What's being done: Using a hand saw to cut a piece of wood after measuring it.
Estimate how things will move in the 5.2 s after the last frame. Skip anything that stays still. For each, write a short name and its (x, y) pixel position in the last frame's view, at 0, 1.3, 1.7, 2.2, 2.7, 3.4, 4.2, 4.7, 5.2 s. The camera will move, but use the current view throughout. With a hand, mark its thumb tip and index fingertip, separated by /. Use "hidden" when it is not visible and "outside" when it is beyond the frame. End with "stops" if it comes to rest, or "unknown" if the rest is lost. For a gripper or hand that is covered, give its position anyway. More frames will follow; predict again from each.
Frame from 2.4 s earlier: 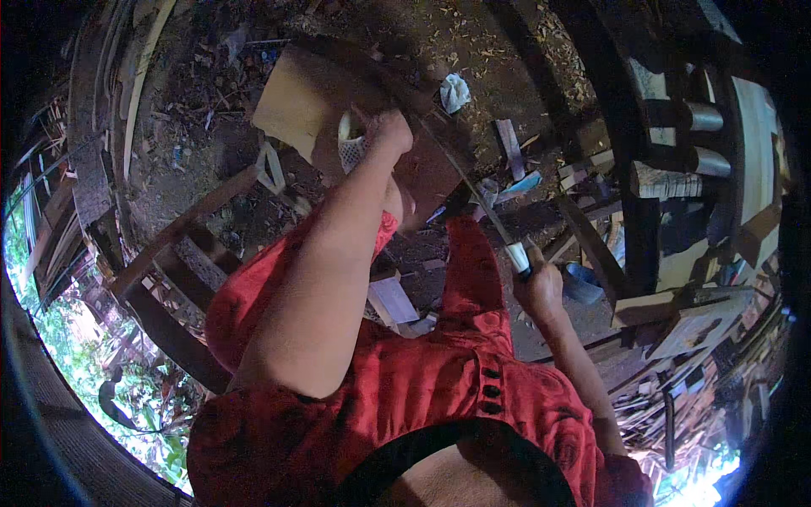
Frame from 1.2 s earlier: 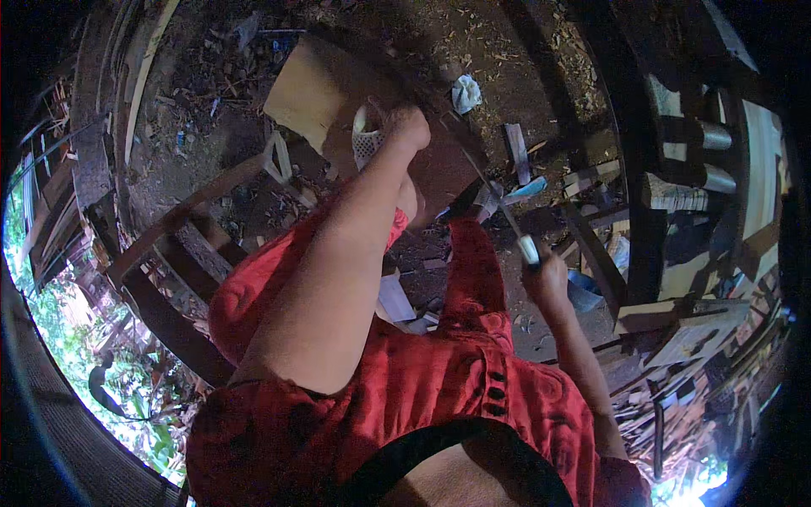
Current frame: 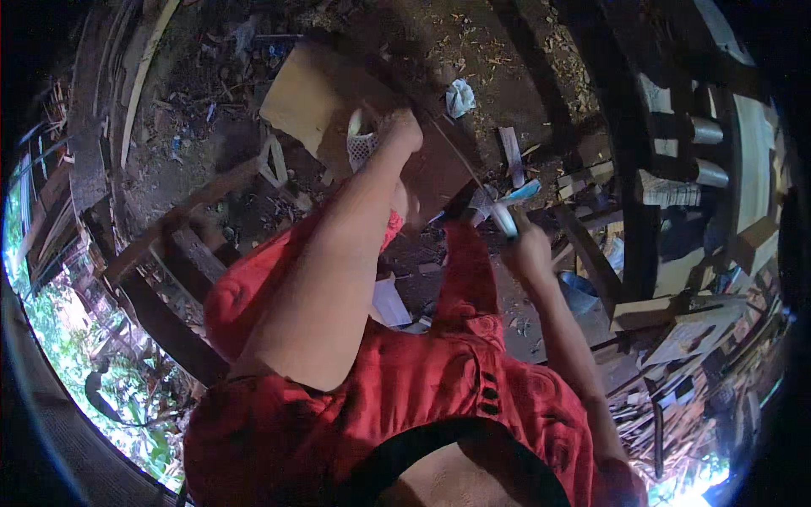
hand saw with white and black handle: (466, 169) (456, 158) (472, 185) (483, 205) (486, 202) (485, 196) (449, 150) stops
right hand: (509, 236)/(512, 223) (488, 222)/(499, 211) (505, 251)/(512, 236) (519, 276)/(526, 260) (513, 269)/(522, 256) (515, 261)/(524, 245) (489, 217)/(496, 205) (492, 218)/(500, 207) (495, 225)/(499, 211)

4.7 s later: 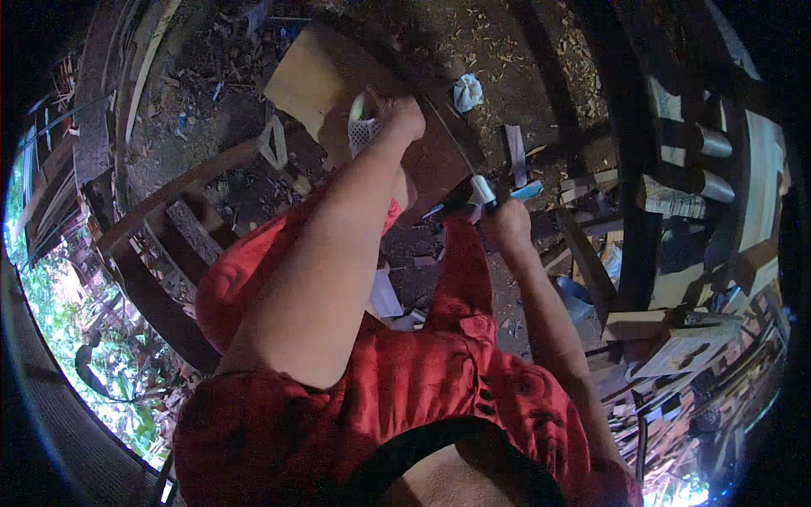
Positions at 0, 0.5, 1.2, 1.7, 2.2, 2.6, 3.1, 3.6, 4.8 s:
hand saw with white and black handle: (452, 139) (453, 140) (448, 131) (450, 132) (451, 131) (455, 121) (461, 119) (459, 130) (448, 123)
left hand: (408, 111)/(401, 100) (411, 116)/(405, 107) (410, 118)/(405, 106) (411, 121)/(407, 112) (414, 117)/(407, 107) (424, 119)/(418, 116) (408, 93)/(405, 83) (395, 96)/(391, 89) (420, 117)/(416, 117)
right hand: (490, 214)/(499, 204) (492, 222)/(497, 208) (483, 196)/(487, 186) (481, 195)/(491, 185) (478, 195)/(490, 181) (482, 197)/(492, 185) (486, 183)/(499, 172) (490, 185)/(501, 171) (469, 197)/(493, 191)

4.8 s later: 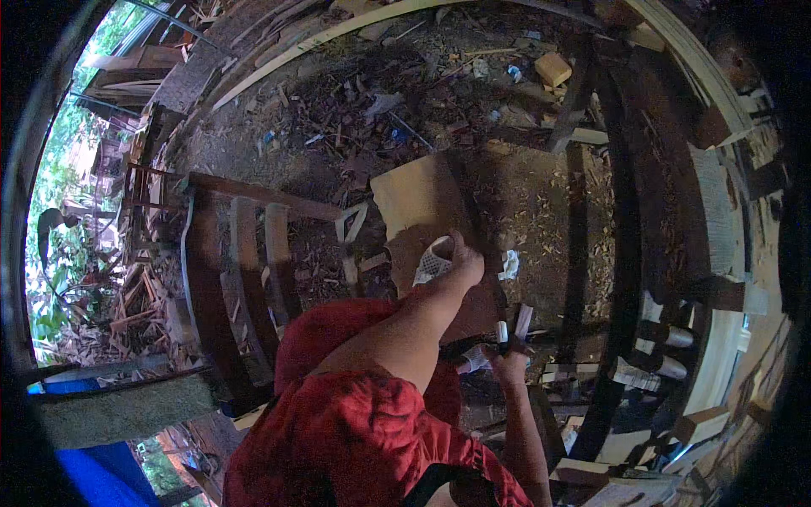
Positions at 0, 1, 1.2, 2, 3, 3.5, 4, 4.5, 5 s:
hand saw with white and black handle: (494, 285) (499, 339) (498, 339) (491, 313) (494, 326) (493, 327) (495, 355) (491, 290) (493, 310)
left hand: (473, 270)/(468, 269) (476, 264)/(474, 260) (475, 269)/(474, 266) (475, 255)/(475, 241) (472, 275)/(472, 250) (472, 280)/(475, 245) (475, 274)/(477, 242) (472, 269)/(473, 251) (474, 272)/(476, 251)
right hand: (484, 345)/(502, 348) (495, 401)/(506, 401) (497, 404)/(512, 397) (489, 382)/(502, 381) (490, 390)/(499, 386) (490, 386)/(499, 380) (488, 419)/(501, 412) (489, 361)/(498, 361) (493, 374)/(503, 368)

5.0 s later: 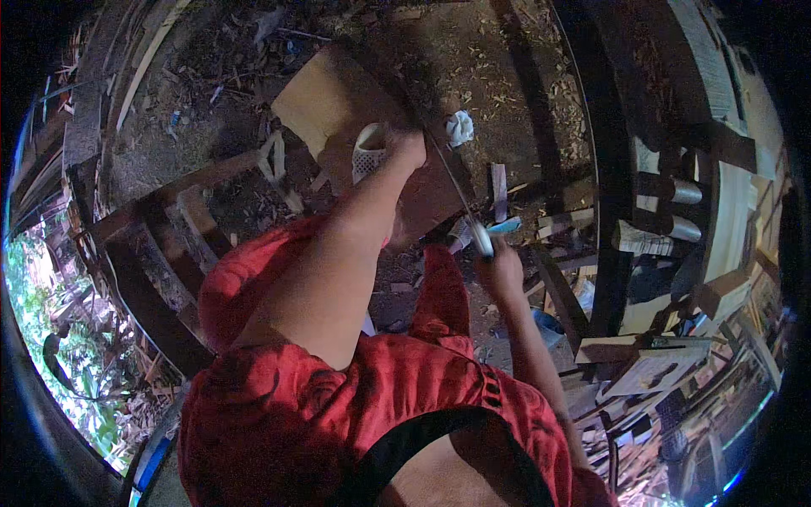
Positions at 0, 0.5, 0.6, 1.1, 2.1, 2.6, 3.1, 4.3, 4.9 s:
hand saw with white and black handle: (456, 188) (475, 239) (476, 237) (455, 184) (460, 203) (460, 194) (466, 222) (445, 170) (474, 245)
right hand: (481, 259)/(490, 248) (492, 308)/(504, 301) (493, 308)/(505, 301) (475, 256)/(485, 248) (477, 287)/(490, 273) (477, 254)/(484, 243) (478, 294)/(490, 285) (469, 235)/(476, 220) (491, 309)/(499, 302)

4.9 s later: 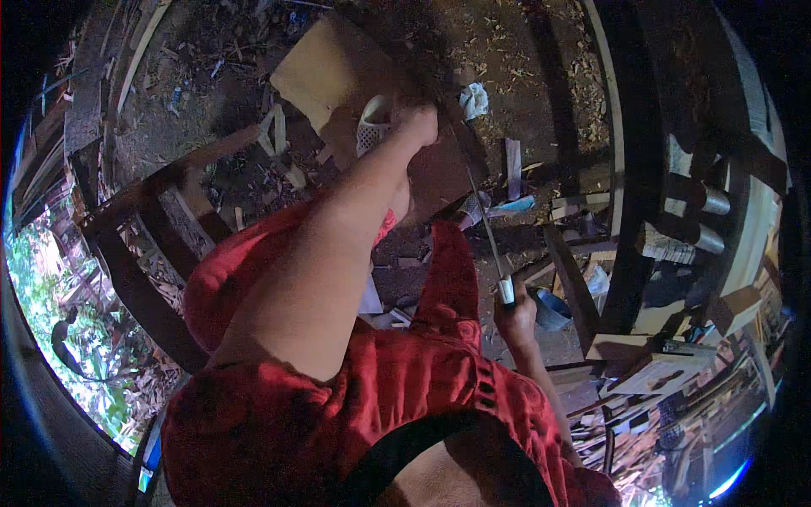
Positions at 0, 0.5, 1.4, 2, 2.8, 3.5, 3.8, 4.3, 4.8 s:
hand saw with white and black handle: (487, 228) (479, 198) (492, 238) (487, 211) (489, 214) (490, 218) (495, 226) (495, 235) (476, 182)
right hand: (501, 297)/(510, 290) (492, 276)/(506, 268) (500, 298)/(509, 290) (497, 276)/(505, 266) (500, 274)/(507, 265) (505, 274)/(507, 267) (506, 275)/(512, 268) (506, 292)/(513, 283) (491, 245)/(499, 234)

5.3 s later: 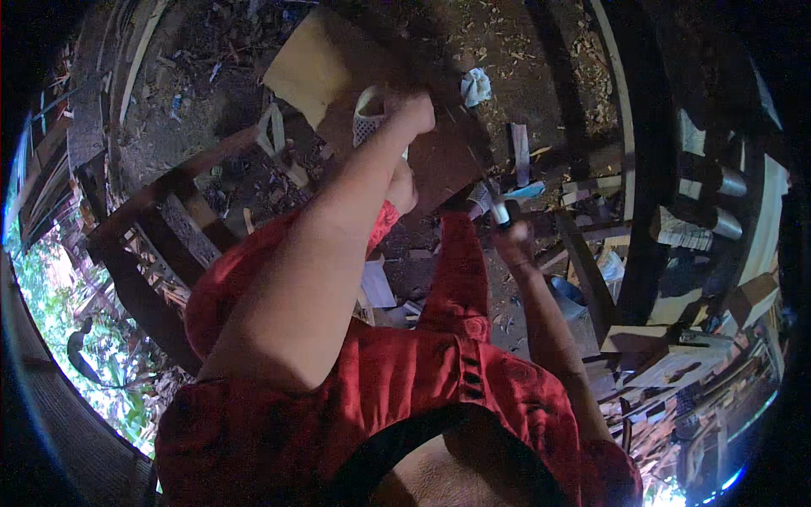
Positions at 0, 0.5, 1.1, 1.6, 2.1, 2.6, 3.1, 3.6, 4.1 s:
hand saw with white and black handle: (475, 160) (502, 216) (477, 151) (482, 152) (484, 147) (487, 148) (517, 212) (502, 161) (502, 160)
left hand: (423, 109)/(417, 90) (426, 116)/(419, 102) (430, 113)/(422, 93) (433, 116)/(425, 104) (431, 109)/(422, 96) (431, 107)/(423, 96) (436, 103)/(431, 95) (436, 102)/(427, 87) (438, 109)/(432, 102)
right hand: (499, 217)/(507, 209) (521, 278)/(522, 274) (495, 206)/(506, 187) (489, 213)/(505, 186) (496, 210)/(507, 191) (500, 207)/(507, 193) (527, 270)/(536, 259) (504, 219)/(513, 210) (508, 214)/(517, 204)

